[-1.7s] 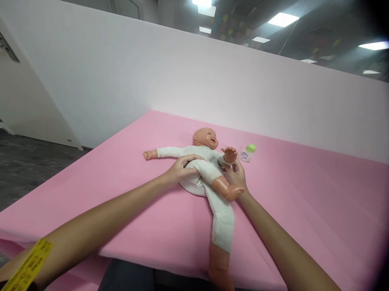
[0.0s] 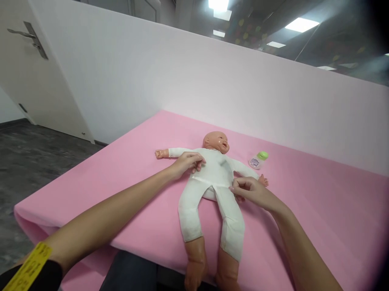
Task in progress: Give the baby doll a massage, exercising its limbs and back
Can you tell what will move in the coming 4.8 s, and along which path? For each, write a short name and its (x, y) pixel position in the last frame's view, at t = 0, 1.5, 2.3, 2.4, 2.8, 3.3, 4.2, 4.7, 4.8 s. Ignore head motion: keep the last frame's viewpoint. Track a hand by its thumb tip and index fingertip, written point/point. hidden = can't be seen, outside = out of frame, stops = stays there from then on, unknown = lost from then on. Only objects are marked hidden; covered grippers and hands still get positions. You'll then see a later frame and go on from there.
left hand: (204, 159)/(205, 164) (193, 160)/(197, 153) (193, 160)/(197, 154) (193, 160)/(197, 154) (192, 160)/(197, 153) (184, 144)/(179, 140) (205, 154)/(206, 147) (207, 152)/(207, 148) (208, 155)/(210, 149)
right hand: (229, 188)/(239, 197) (235, 236)/(221, 236) (237, 243)/(225, 236) (240, 236)/(226, 226) (244, 197)/(233, 184) (241, 179)/(240, 164) (233, 175)/(234, 162) (230, 179)/(229, 165) (229, 178)/(229, 165)

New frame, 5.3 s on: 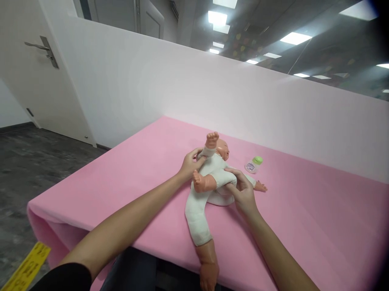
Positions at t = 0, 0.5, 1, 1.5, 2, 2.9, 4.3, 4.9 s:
left hand: (207, 157)/(209, 152) (208, 157)/(208, 159) (207, 160)/(207, 160) (206, 162)/(206, 162) (206, 162)/(206, 163) (207, 161)/(205, 164) (205, 164)/(207, 159) (207, 163)/(209, 162)

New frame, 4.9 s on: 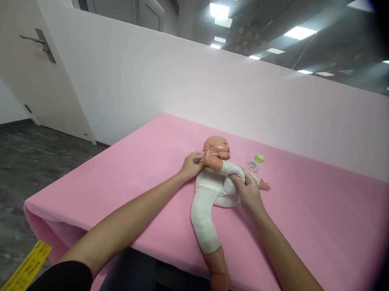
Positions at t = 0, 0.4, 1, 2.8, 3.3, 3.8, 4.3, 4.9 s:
left hand: (209, 161)/(211, 160) (207, 161)/(206, 163) (208, 161)/(208, 164) (209, 162)/(209, 160) (209, 162)/(210, 162) (209, 156)/(208, 159) (211, 163)/(213, 160) (200, 152)/(200, 153)
right hand: (231, 173)/(229, 167) (228, 176)/(227, 167) (230, 174)/(229, 169) (231, 176)/(227, 168) (230, 174)/(226, 167) (231, 182)/(227, 173) (231, 174)/(227, 168) (245, 185)/(238, 179)

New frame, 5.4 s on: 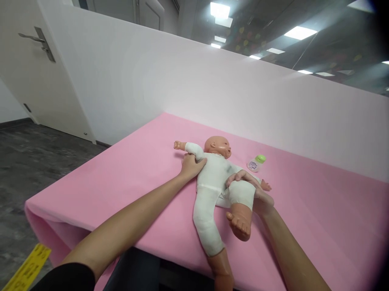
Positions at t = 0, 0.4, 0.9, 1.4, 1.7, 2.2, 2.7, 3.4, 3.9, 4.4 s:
baby doll with white cloth body: (215, 176) (216, 177) (216, 177) (219, 175) (218, 174) (222, 176) (223, 176) (221, 177) (220, 181) (230, 191)
right hand: (249, 190)/(238, 183) (241, 223)/(238, 225) (231, 210)/(224, 209) (233, 177)/(230, 170) (237, 172)/(237, 165) (250, 151)/(239, 149) (249, 145)/(236, 146) (248, 144)/(232, 144) (234, 143)/(223, 143) (270, 134)/(244, 125)

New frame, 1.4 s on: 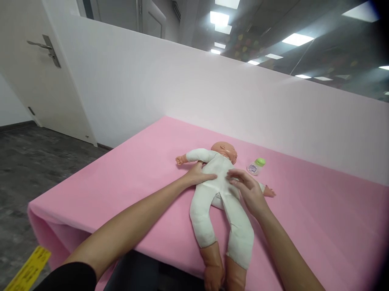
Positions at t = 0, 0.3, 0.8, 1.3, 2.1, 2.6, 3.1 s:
baby doll with white cloth body: (218, 178) (218, 177) (222, 179) (223, 179) (221, 179) (220, 184) (229, 194)
right hand: (232, 180)/(229, 173) (237, 175)/(236, 168) (250, 154)/(239, 153) (249, 148)/(236, 149) (247, 148)/(232, 148) (233, 147)/(223, 146) (268, 138)/(243, 129)

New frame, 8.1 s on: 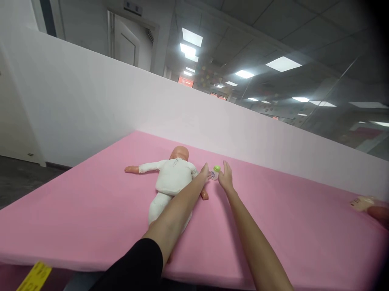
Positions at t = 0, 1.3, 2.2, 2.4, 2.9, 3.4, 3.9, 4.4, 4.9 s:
right hand: (221, 170)/(223, 160) (204, 139)/(207, 124) unknown

